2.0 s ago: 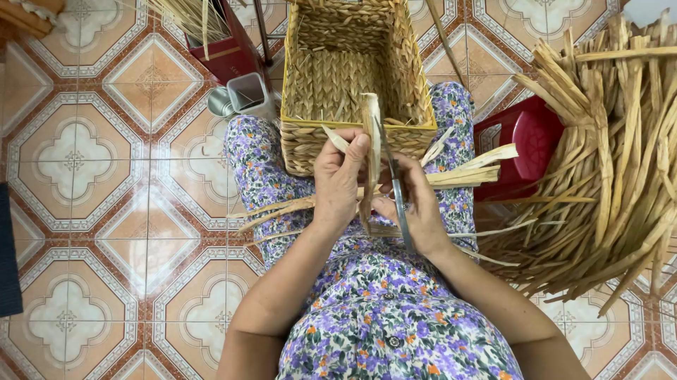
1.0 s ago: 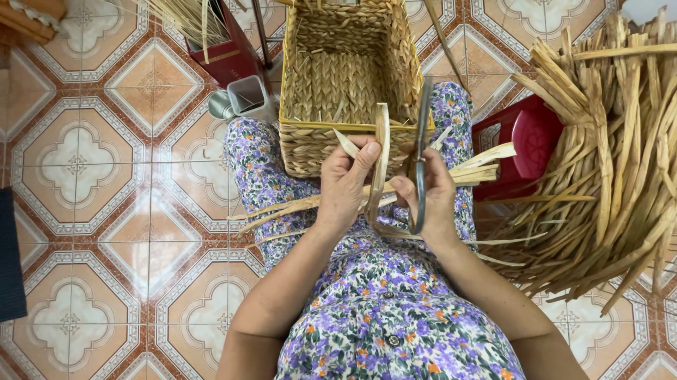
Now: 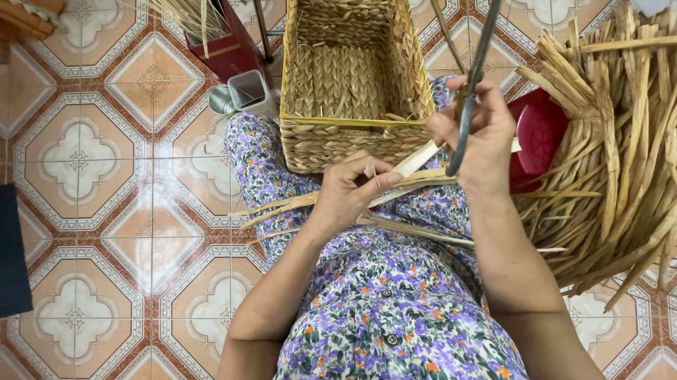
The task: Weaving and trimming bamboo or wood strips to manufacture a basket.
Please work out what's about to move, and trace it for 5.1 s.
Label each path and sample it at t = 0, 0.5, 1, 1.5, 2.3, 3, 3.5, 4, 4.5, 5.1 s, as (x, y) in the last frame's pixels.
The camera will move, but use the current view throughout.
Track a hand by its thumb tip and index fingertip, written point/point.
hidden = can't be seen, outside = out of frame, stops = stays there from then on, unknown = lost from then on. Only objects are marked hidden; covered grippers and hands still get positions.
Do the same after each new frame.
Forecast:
large metal scissors: (469, 93) (506, 132) (495, 145) (490, 150) (494, 158) (486, 165) (525, 116) (560, 164) (546, 184) (537, 134)
bunch of pale dried strips: (389, 177) (367, 169) (368, 175) (369, 177) (373, 177) (378, 179) (369, 165) (194, 156) (419, 175) (428, 179)
left hand: (396, 180)/(393, 175) (375, 167)/(377, 160) (387, 175)/(386, 164) (386, 175)/(386, 165) (391, 175)/(392, 166) (397, 178)/(396, 173) (388, 154)/(387, 153) (222, 115)/(206, 120) (446, 181)/(441, 166) (432, 177)/(435, 171)
right hand: (429, 119)/(452, 88) (505, 170)/(494, 109) (512, 186)/(488, 132) (513, 189)/(484, 140) (508, 204)/(491, 145) (485, 206)/(469, 155) (499, 150)/(497, 124) (535, 168)/(534, 161) (510, 189)/(529, 175) (482, 154)/(517, 128)

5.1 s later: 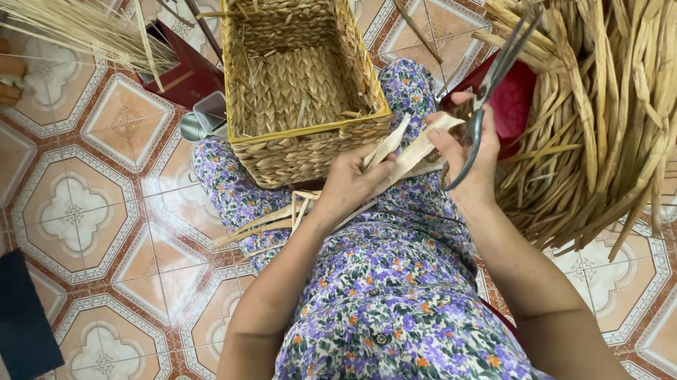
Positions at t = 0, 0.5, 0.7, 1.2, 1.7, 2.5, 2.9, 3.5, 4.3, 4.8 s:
large metal scissors: (479, 103) (446, 78) (457, 78) (377, 163) (377, 158) (413, 129) (409, 131) (399, 123) (378, 167) (377, 159)
bunch of pale dried strips: (387, 169) (372, 164) (355, 156) (348, 144) (350, 145) (358, 155) (350, 150) (350, 157) (343, 148) (343, 149)
left hand: (391, 166)/(394, 158) (384, 161)/(387, 150) (361, 148)/(361, 148) (350, 136)/(351, 137) (354, 136)/(355, 138) (363, 149)/(364, 136) (352, 144)/(351, 139) (350, 149)/(350, 147) (348, 141)/(347, 136) (350, 144)/(350, 140)
right hand: (431, 134)/(459, 101) (402, 109)/(419, 79) (418, 101)/(433, 77) (356, 179)/(364, 140) (357, 178)/(365, 150) (383, 154)/(391, 129) (380, 157)/(392, 124) (367, 156)/(374, 116) (358, 183)/(362, 148) (358, 179)/(362, 153)

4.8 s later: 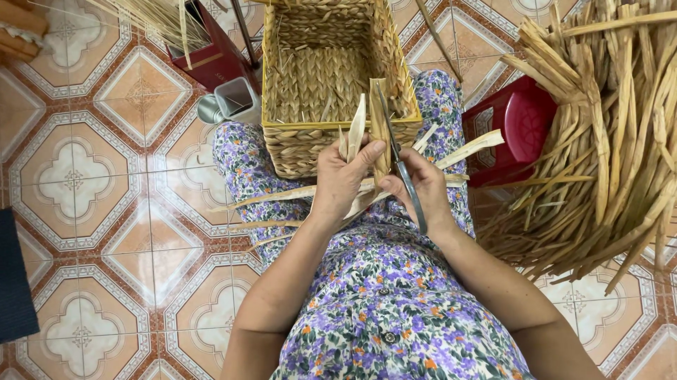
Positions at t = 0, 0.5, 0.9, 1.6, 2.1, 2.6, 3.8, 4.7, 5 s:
large metal scissors: (401, 165) (405, 158) (415, 148) (404, 164) (400, 161) (402, 159) (517, 152) (417, 164) (403, 154)
bunch of pale dried strips: (370, 150) (379, 156) (372, 159) (373, 154) (376, 155) (378, 157) (405, 173) (375, 147) (369, 145)
left hand: (379, 146)/(378, 142) (385, 153)/(386, 149) (385, 153)/(377, 142) (381, 151)/(375, 143) (384, 152)/(379, 144) (386, 154)/(381, 148) (425, 180)/(412, 164) (392, 136)/(387, 130) (386, 136)/(382, 127)
right hand: (381, 181)/(386, 157) (386, 175)/(389, 156) (387, 171)/(392, 147) (380, 177)/(398, 141) (375, 177)/(398, 142) (377, 178)/(398, 147) (488, 162)/(503, 147) (393, 177)/(414, 142) (379, 163)/(398, 131)

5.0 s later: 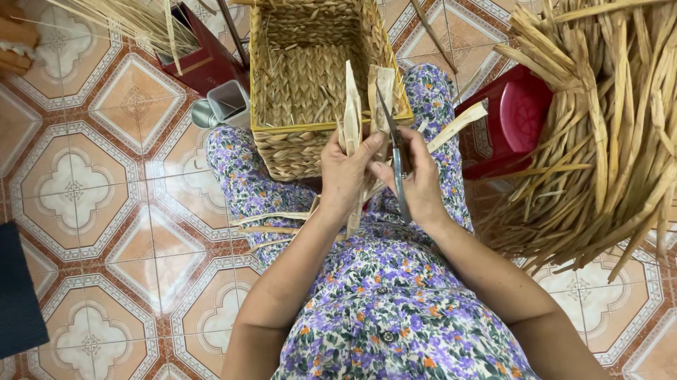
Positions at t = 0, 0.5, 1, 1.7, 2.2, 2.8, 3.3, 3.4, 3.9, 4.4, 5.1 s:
large metal scissors: (396, 154) (397, 148) (420, 129) (436, 107) (420, 138) (395, 157) (398, 151) (398, 151) (405, 149) (432, 130) (454, 122)
bunch of pale dried strips: (362, 146) (366, 146) (370, 151) (376, 158) (361, 148) (361, 149) (363, 148) (364, 148) (370, 154) (364, 155) (382, 162)
left hand: (378, 137)/(374, 127) (380, 141)/(377, 134) (382, 148)/(387, 145) (395, 158)/(388, 145) (372, 142)/(374, 135) (370, 142)/(372, 134) (376, 144)/(376, 140) (376, 144)/(376, 138) (383, 152)/(384, 147) (378, 150)/(377, 133) (398, 161)/(395, 145)
right hand: (372, 164)/(390, 131) (374, 163)/(388, 139) (395, 147)/(401, 124) (402, 134)/(420, 108) (405, 156)/(400, 131) (378, 176)/(382, 153) (385, 170)/(382, 149) (384, 170)/(381, 162) (390, 163)/(387, 152) (397, 151)/(410, 127) (418, 138)/(436, 118)

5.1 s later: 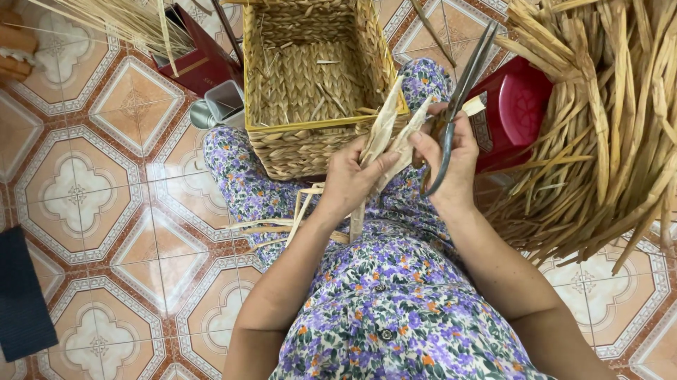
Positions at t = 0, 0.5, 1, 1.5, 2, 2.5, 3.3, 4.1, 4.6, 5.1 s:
large metal scissors: (450, 116) (496, 119) (448, 125) (462, 114) (452, 103) (384, 150) (386, 148) (408, 133) (419, 123) (440, 105)
bunch of pale dried strips: (379, 158) (380, 162) (376, 156) (371, 150) (367, 150) (344, 135) (351, 138) (356, 142) (364, 146) (372, 154)
left hand: (395, 158)/(392, 141) (389, 165)/(371, 159) (393, 160)/(380, 145) (388, 152)/(385, 144) (386, 152)/(384, 143) (359, 124)/(356, 113) (367, 131)/(364, 123) (373, 138)/(374, 133) (383, 145)/(380, 129) (388, 157)/(388, 144)
right hand: (413, 133)/(431, 113) (464, 131)/(476, 116) (413, 144)/(439, 114) (422, 139)/(447, 105) (423, 115)/(433, 100) (361, 169)/(375, 131) (364, 169)/(376, 138) (386, 153)/(387, 135) (385, 149)/(394, 119) (402, 130)/(417, 99)

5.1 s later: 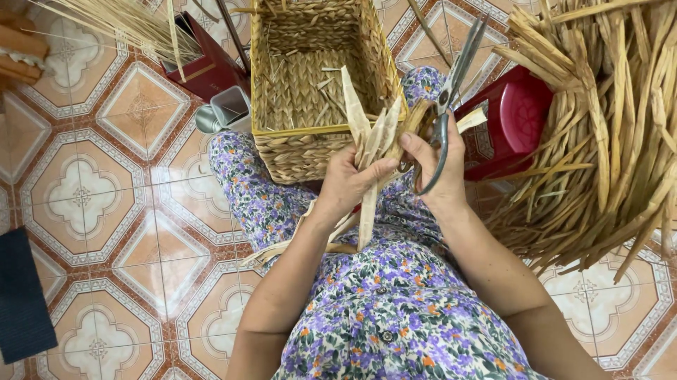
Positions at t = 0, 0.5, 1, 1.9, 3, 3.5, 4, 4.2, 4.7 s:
large metal scissors: (442, 111) (387, 159) (386, 157) (542, 97) (487, 97) (438, 117) (382, 158) (382, 155) (393, 152)
bunch of pale dried strips: (374, 158) (352, 147) (353, 147) (382, 149) (381, 161) (350, 148) (345, 148) (347, 147) (358, 151)
left hand: (391, 162)/(390, 149) (362, 139)/(362, 129) (368, 141)/(366, 130) (406, 144)/(398, 136) (403, 167)/(398, 155) (369, 136)/(366, 131) (361, 131)/(357, 127) (363, 133)/(359, 131) (378, 142)/(375, 134)
right hand: (404, 136)/(420, 105) (369, 173)/(371, 152) (368, 175)/(374, 154) (529, 98)/(513, 91) (435, 119)/(460, 94) (415, 135)/(419, 112) (361, 179)/(377, 136) (360, 178)/(375, 140) (370, 163)/(381, 138)

